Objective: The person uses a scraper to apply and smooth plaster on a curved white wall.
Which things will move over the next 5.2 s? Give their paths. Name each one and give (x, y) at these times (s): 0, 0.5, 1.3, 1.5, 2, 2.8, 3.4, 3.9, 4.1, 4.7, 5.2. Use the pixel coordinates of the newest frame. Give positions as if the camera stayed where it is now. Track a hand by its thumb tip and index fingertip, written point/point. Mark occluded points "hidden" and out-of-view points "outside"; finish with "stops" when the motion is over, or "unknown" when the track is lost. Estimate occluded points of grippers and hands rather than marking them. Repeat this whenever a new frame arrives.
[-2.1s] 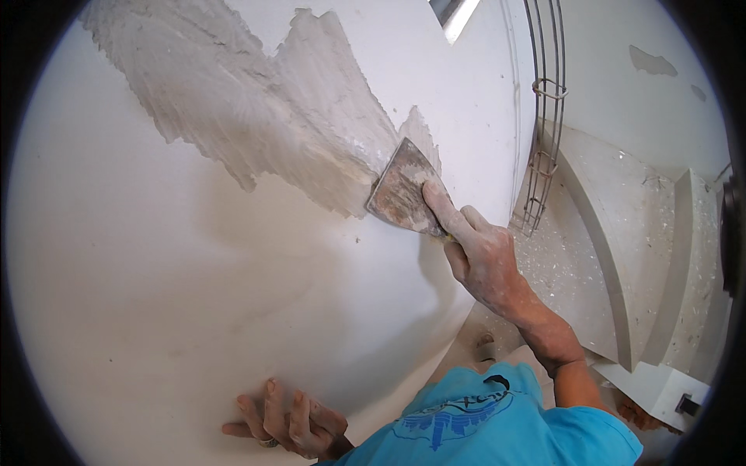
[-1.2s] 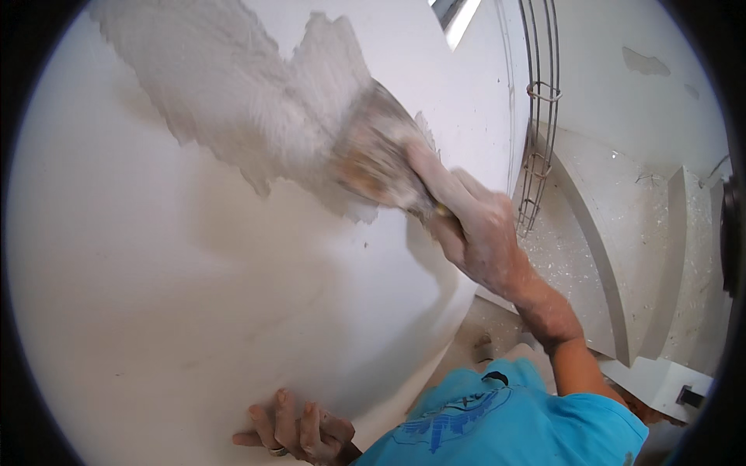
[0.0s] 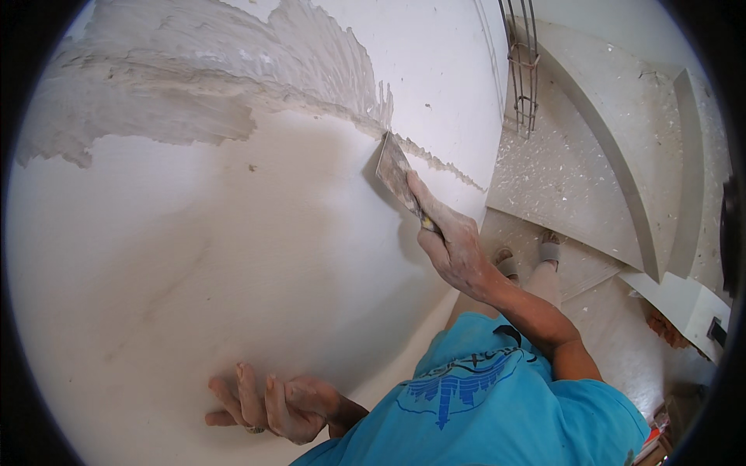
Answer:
metal scraper with black and yellow handle: (402, 182) (394, 183) (390, 162) (388, 182) (386, 168) (377, 141) (391, 172) (391, 141) (392, 160) (391, 171) (380, 138)
left hand: (283, 393)/(267, 371) (392, 270)/(365, 245) (409, 179)/(404, 191) (405, 198)/(401, 205) (404, 182)/(410, 206) (402, 175)/(410, 198) (412, 198)/(419, 208) (398, 297)/(396, 279) (377, 319)/(381, 306) (357, 336)/(358, 324) (370, 330)/(362, 316)
right hand: (429, 233)/(413, 172) (412, 230)/(402, 173) (404, 212)/(404, 156) (408, 221)/(402, 167) (416, 208)/(404, 158) (414, 192)/(400, 135) (428, 211)/(407, 154) (425, 189)/(403, 136) (426, 194)/(403, 141) (432, 209)/(405, 154) (430, 196)/(399, 136)

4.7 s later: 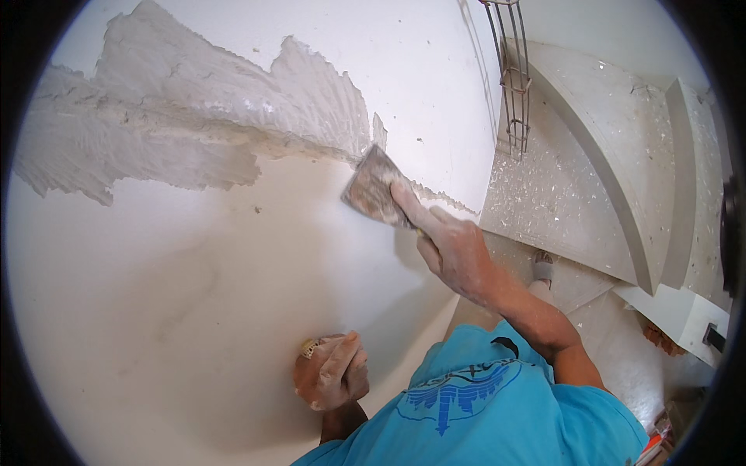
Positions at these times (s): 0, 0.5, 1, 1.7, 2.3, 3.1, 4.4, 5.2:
metal scraper with black and yellow handle: (384, 193) (374, 162) (377, 179) (382, 168) (385, 186) (382, 149) (372, 123) (372, 117)
left hand: (349, 345)/(350, 334) (362, 341)/(354, 327) (362, 334)/(352, 325) (358, 328)/(354, 322) (362, 329)/(355, 325) (361, 324)/(355, 327) (360, 315)/(356, 308) (361, 315)/(357, 306)
right hand: (423, 230)/(397, 178) (420, 217)/(392, 161) (413, 218)/(390, 161) (412, 222)/(399, 158) (417, 225)/(401, 158) (424, 205)/(402, 143) (409, 168)/(385, 111) (428, 157)/(384, 101)

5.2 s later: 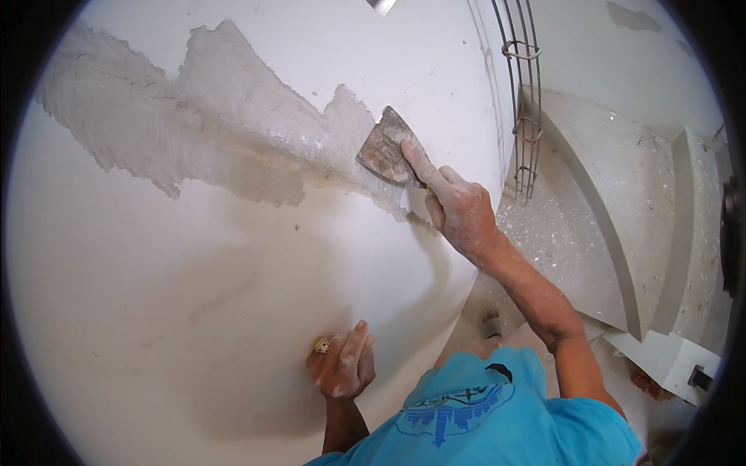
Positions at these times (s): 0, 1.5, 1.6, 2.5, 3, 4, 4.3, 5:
metal scraper with black and yellow handle: (395, 154) (483, 270) (480, 269) (394, 239) (399, 222) (402, 243) (425, 200) (413, 259)
left hand: (362, 330)/(361, 320) (366, 329)/(364, 319) (366, 329)/(364, 318) (399, 257)/(396, 259) (409, 237)/(406, 256) (406, 255)/(405, 272) (433, 214)/(426, 232) (414, 274)/(414, 281)
right hand: (440, 196)/(408, 142) (480, 305)/(480, 265) (479, 308)/(478, 266) (396, 281)/(402, 237) (401, 268)/(409, 225) (407, 285)/(408, 241) (420, 253)/(430, 212) (438, 291)/(424, 250)

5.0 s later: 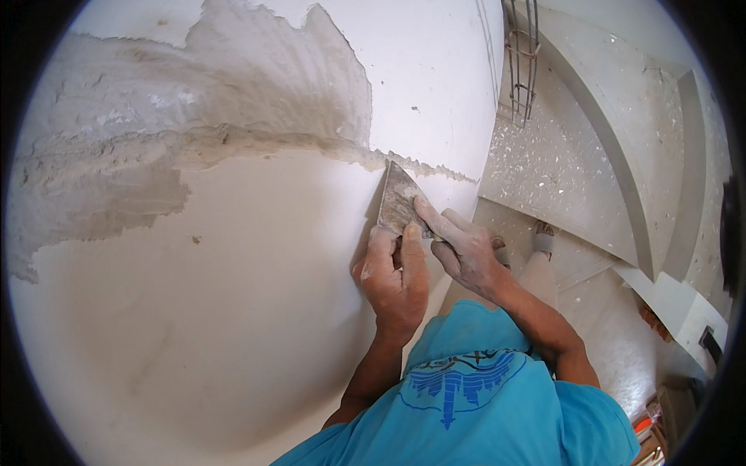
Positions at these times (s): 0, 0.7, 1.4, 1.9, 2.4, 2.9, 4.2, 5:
metal scraper with black and yellow handle: (404, 209) (394, 203) (397, 177) (393, 197) (344, 141) (386, 202) (388, 148) (380, 194)
left hand: (408, 229)/(410, 238) (395, 224)/(401, 241) (401, 200)/(403, 222) (395, 217)/(401, 224) (378, 202)/(394, 203) (386, 222)/(400, 227) (397, 172)/(397, 177) (384, 211)/(396, 208)
right hand: (440, 242)/(417, 197) (423, 240)/(404, 193) (429, 222)/(415, 170) (431, 230)/(410, 185) (404, 186)/(374, 134) (426, 242)/(401, 193) (415, 204)/(407, 148) (413, 231)/(394, 182)

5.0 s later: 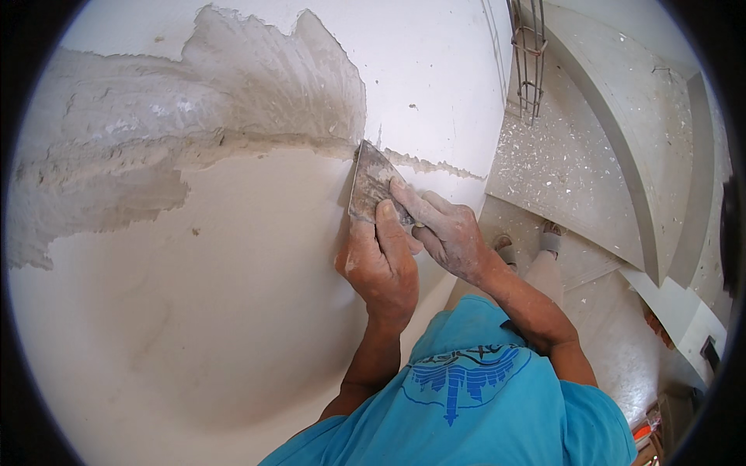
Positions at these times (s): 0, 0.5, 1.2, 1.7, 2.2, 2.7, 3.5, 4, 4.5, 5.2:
metal scraper with black and yellow handle: (379, 190) (377, 169) (374, 157) (374, 125) (381, 152) (379, 166) (382, 154) (404, 178) (390, 176) (392, 177)
left hand: (381, 206)/(393, 204) (385, 185)/(388, 203) (380, 172)/(387, 199) (382, 141)/(385, 171) (391, 169)/(391, 191) (387, 185)/(391, 214) (395, 169)/(400, 187) (413, 199)/(420, 210) (389, 191)/(409, 206) (390, 194)/(408, 210)
right hand: (412, 227)/(393, 178) (404, 213)/(391, 162) (402, 201)/(390, 153) (396, 182)/(392, 130) (413, 202)/(405, 152) (413, 204)/(397, 160) (399, 194)/(396, 151) (442, 211)/(424, 167) (429, 203)/(408, 165) (427, 199)/(402, 168)

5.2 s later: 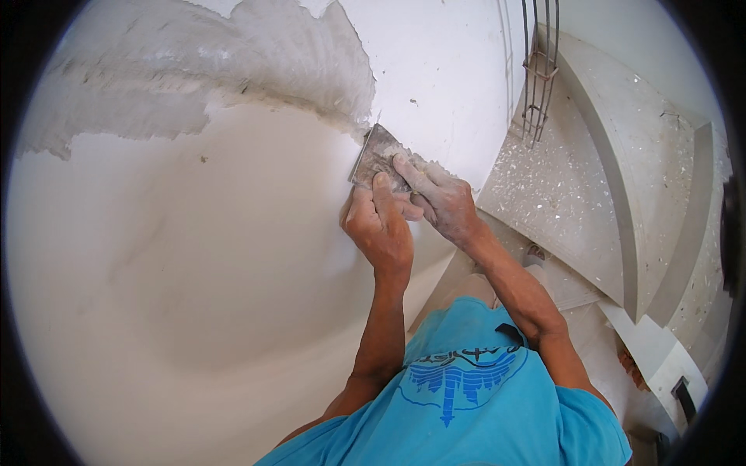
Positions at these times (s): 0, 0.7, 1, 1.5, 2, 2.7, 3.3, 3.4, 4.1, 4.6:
metal scraper with black and yellow handle: (385, 163) (387, 170) (384, 167) (381, 135) (382, 177) (379, 171) (381, 174) (384, 174) (387, 165) (387, 157)
left hand: (379, 176)/(395, 195) (386, 190)/(399, 195) (382, 180)/(395, 188) (385, 149)/(392, 163) (385, 185)/(394, 182) (380, 182)/(390, 181) (386, 183)/(392, 177) (386, 184)/(396, 182) (387, 172)/(400, 177) (389, 173)/(407, 197)
right hand: (415, 191)/(396, 156) (416, 210)/(399, 165) (413, 207)/(399, 162) (409, 180)/(398, 133) (413, 211)/(395, 168) (408, 204)/(391, 165) (417, 208)/(396, 168) (415, 205)/(398, 166) (420, 193)/(399, 160) (423, 182)/(399, 152)

